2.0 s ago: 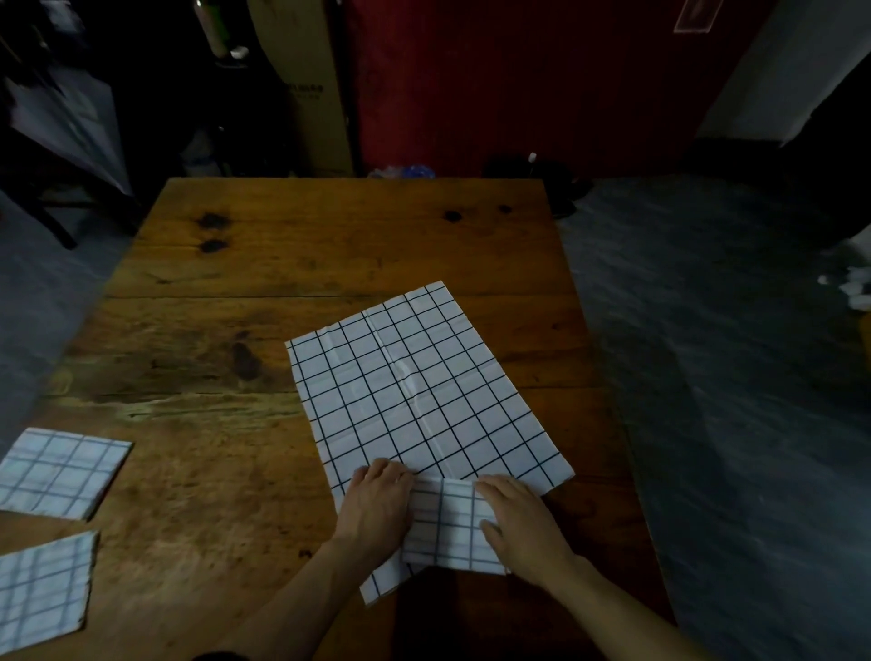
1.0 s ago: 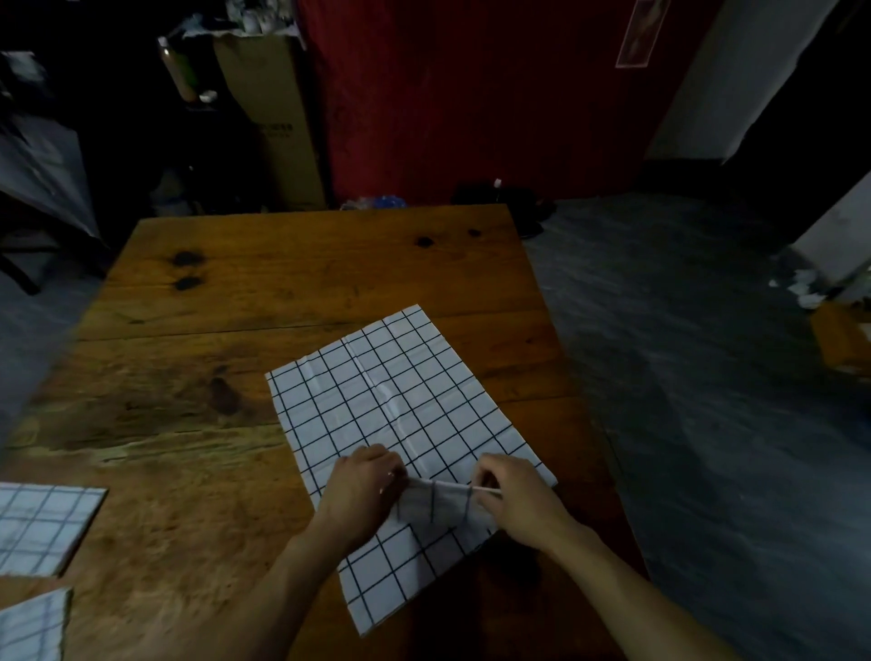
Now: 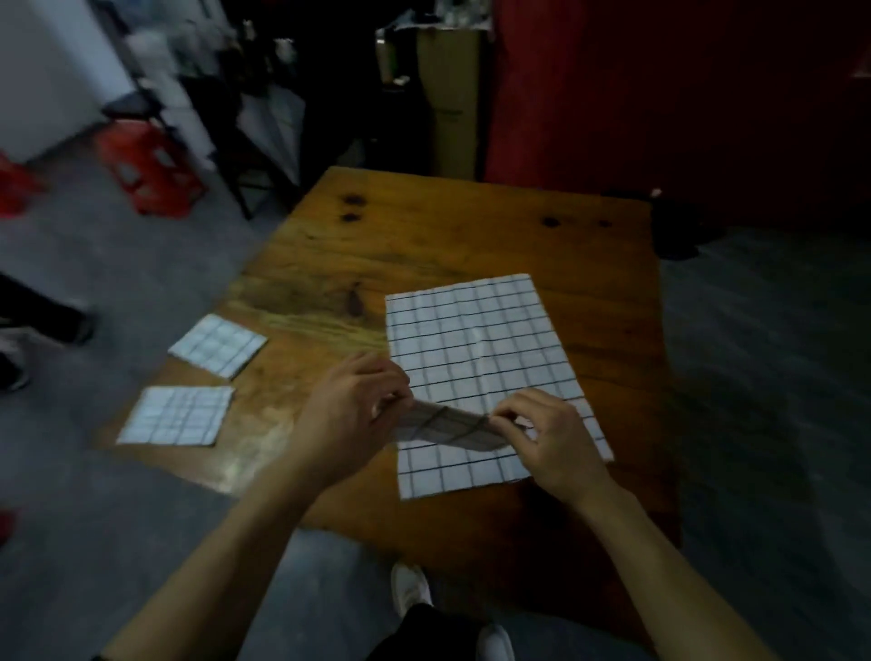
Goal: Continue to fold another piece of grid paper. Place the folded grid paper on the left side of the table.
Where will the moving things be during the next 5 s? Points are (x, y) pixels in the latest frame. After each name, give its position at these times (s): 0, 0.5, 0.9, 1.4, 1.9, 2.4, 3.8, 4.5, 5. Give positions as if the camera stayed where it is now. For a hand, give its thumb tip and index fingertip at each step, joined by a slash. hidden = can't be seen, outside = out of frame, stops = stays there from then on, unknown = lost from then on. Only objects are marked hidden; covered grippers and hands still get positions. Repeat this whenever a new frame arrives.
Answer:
small folded white grid paper: (446, 425) (243, 488) (125, 493) (158, 371) (212, 340) (233, 314) (263, 303) stops
left hand: (409, 399)/(409, 401) (163, 479)/(152, 486) (34, 485)/(19, 496) (91, 377)/(76, 375) (162, 305)/(157, 308) (197, 284)/(206, 277) (221, 281)/(233, 275) (263, 413)/(278, 402) (357, 484)/(379, 466)
right hand: (492, 419)/(494, 422) (303, 439)/(299, 441) (159, 449)/(158, 451) (181, 326)/(184, 330) (247, 310)/(248, 310) (257, 290)/(258, 286) (237, 299)/(260, 287) (285, 491)/(319, 471) (391, 564)/(425, 549)

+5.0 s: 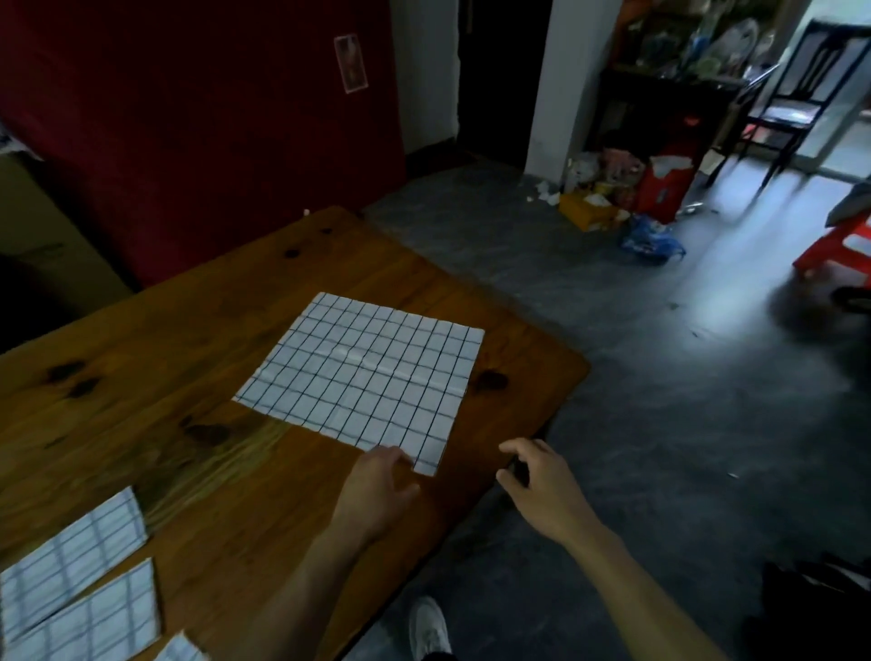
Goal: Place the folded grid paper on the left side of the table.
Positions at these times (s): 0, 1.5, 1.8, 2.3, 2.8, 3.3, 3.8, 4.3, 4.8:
white grid paper sheet: (367, 371) (367, 371) (371, 370) (368, 366) (362, 366) (403, 376) (458, 400) (453, 401) (432, 394)
left hand: (418, 485)/(415, 457) (435, 432)/(426, 416) (435, 436)/(427, 418) (422, 407)/(415, 408) (413, 426)/(393, 419) (407, 444)/(407, 440) (462, 492)/(467, 482) (412, 444)/(417, 440) (350, 383)/(351, 384)
right hand: (498, 470)/(498, 443) (474, 382)/(455, 367) (474, 380)/(456, 367) (462, 381)/(447, 368) (455, 353)/(452, 354) (503, 361)/(499, 361) (557, 388)/(552, 385) (521, 349)/(519, 346) (466, 319)/(459, 316)

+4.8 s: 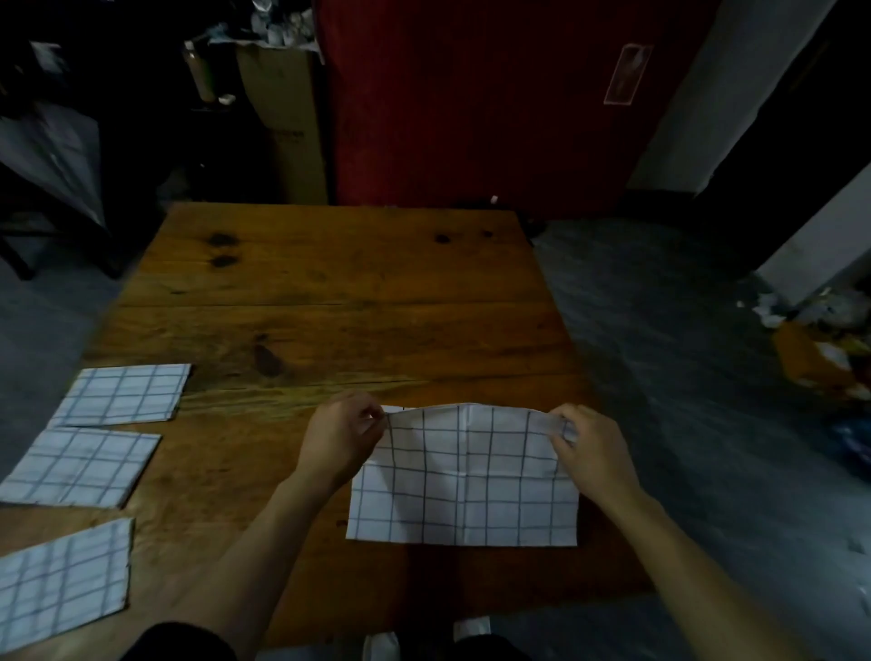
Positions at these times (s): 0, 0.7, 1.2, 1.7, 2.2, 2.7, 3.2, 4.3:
left hand: (383, 418)/(384, 419) (419, 479)/(418, 451) (441, 525)/(448, 476) (405, 534)/(406, 479) (376, 545)/(387, 500) (367, 542)/(391, 496) (368, 538)/(385, 498) (392, 540)/(403, 514)
right hand: (549, 433)/(543, 425) (523, 478)/(526, 447) (463, 528)/(456, 463) (504, 539)/(516, 477) (547, 541)/(555, 491) (519, 533)/(518, 494) (514, 540)/(514, 500) (556, 560)/(557, 515)

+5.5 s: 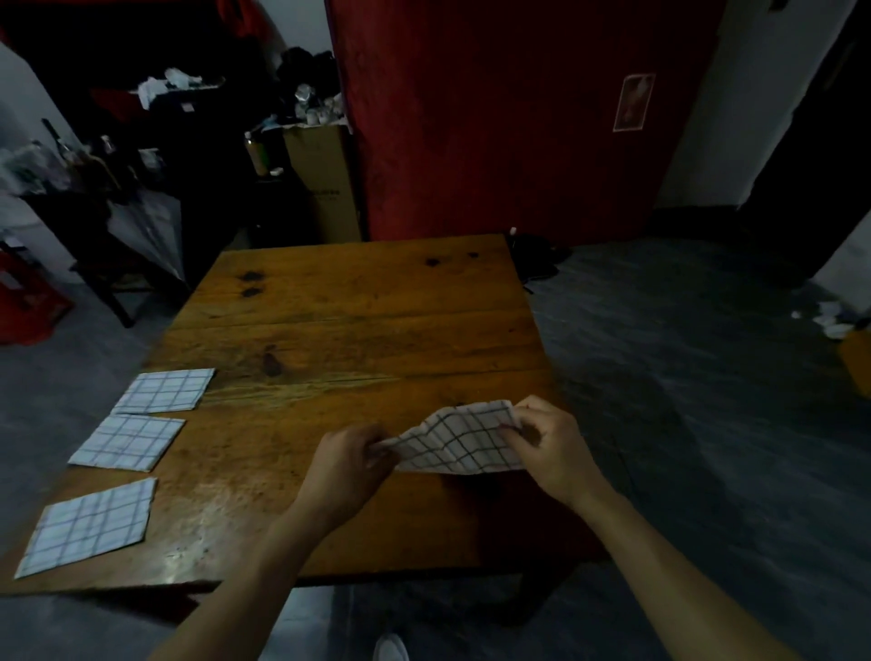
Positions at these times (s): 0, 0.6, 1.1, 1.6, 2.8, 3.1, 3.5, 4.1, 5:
white grid paper sheet: (456, 439) (435, 444) (413, 419) (401, 413) (409, 447) (408, 447) (410, 452) (412, 451) (418, 404)
left hand: (394, 454)/(397, 452) (369, 418)/(373, 406) (367, 357)/(365, 356) (365, 368)/(365, 364) (380, 420)/(382, 412) (393, 434)/(400, 402) (397, 449)/(393, 411) (380, 426)/(382, 404) (402, 397)/(405, 364)
right hand: (499, 429)/(494, 430) (506, 398)/(491, 399) (473, 350)/(465, 347) (461, 367)/(455, 363) (452, 422)/(448, 410) (434, 421)/(436, 399) (421, 438)/(418, 407) (443, 418)/(442, 394) (412, 369)/(414, 367)

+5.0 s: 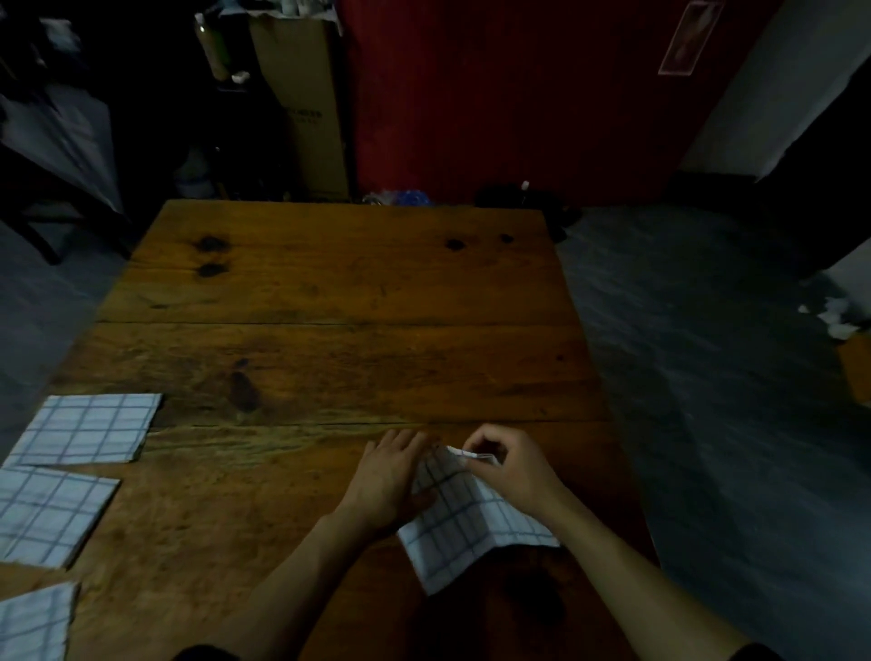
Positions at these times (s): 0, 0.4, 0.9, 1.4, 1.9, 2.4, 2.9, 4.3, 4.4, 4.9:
white grid paper sheet: (465, 512) (451, 498) (456, 452) (470, 443) (480, 477) (440, 478) (444, 483) (429, 522) stops
left hand: (439, 488)/(440, 435) (458, 453)/(459, 437) (416, 425)/(420, 422) (412, 409)/(420, 389) (432, 468)/(433, 447) (396, 453)/(401, 443) (389, 465)/(393, 451) (398, 519)/(398, 469) (406, 532)/(410, 474) (407, 554)/(397, 487)
right hand: (459, 460)/(463, 458) (461, 461)/(462, 448) (499, 448)/(498, 445) (509, 404)/(508, 392) (511, 420)/(511, 410) (486, 489)/(484, 459) (501, 460)/(501, 455) (461, 508)/(459, 467) (446, 524)/(443, 471) (451, 548)/(453, 482)

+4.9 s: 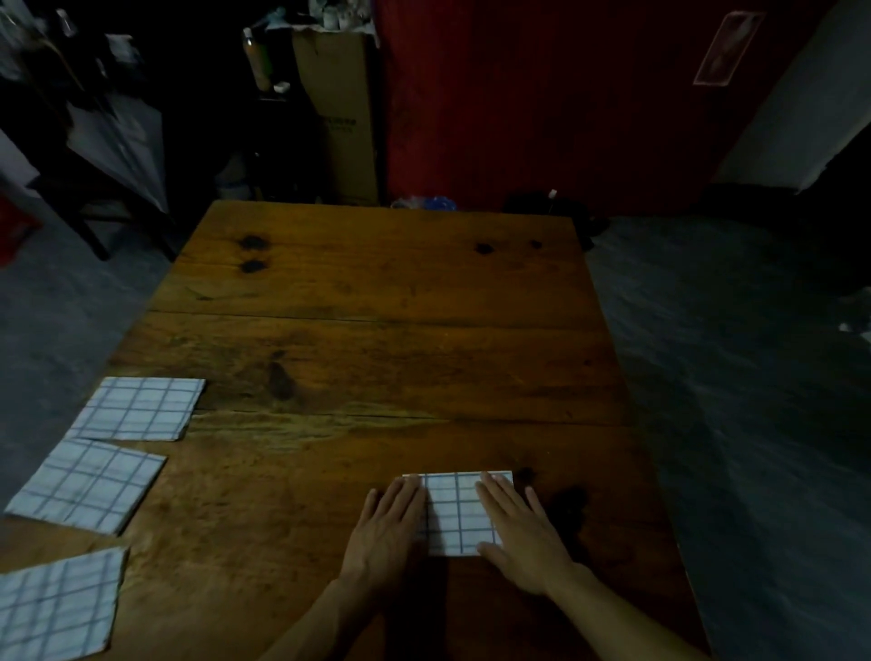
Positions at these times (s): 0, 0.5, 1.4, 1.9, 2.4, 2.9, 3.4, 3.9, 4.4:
white grid paper sheet: (457, 512) (458, 511) (459, 514) (465, 498) (472, 484) (428, 585) outside outside outside
left hand: (431, 544)/(424, 479) (429, 517)/(425, 470) (411, 487)/(419, 450) (429, 473)/(435, 451) (418, 454)/(411, 464) (356, 592)/(349, 593) outside outside outside
right hand: (475, 540)/(478, 477) (472, 515)/(473, 467) (491, 493)/(482, 474) (480, 466)/(485, 464) (506, 467)/(509, 465) (465, 550)/(473, 555) outside outside outside

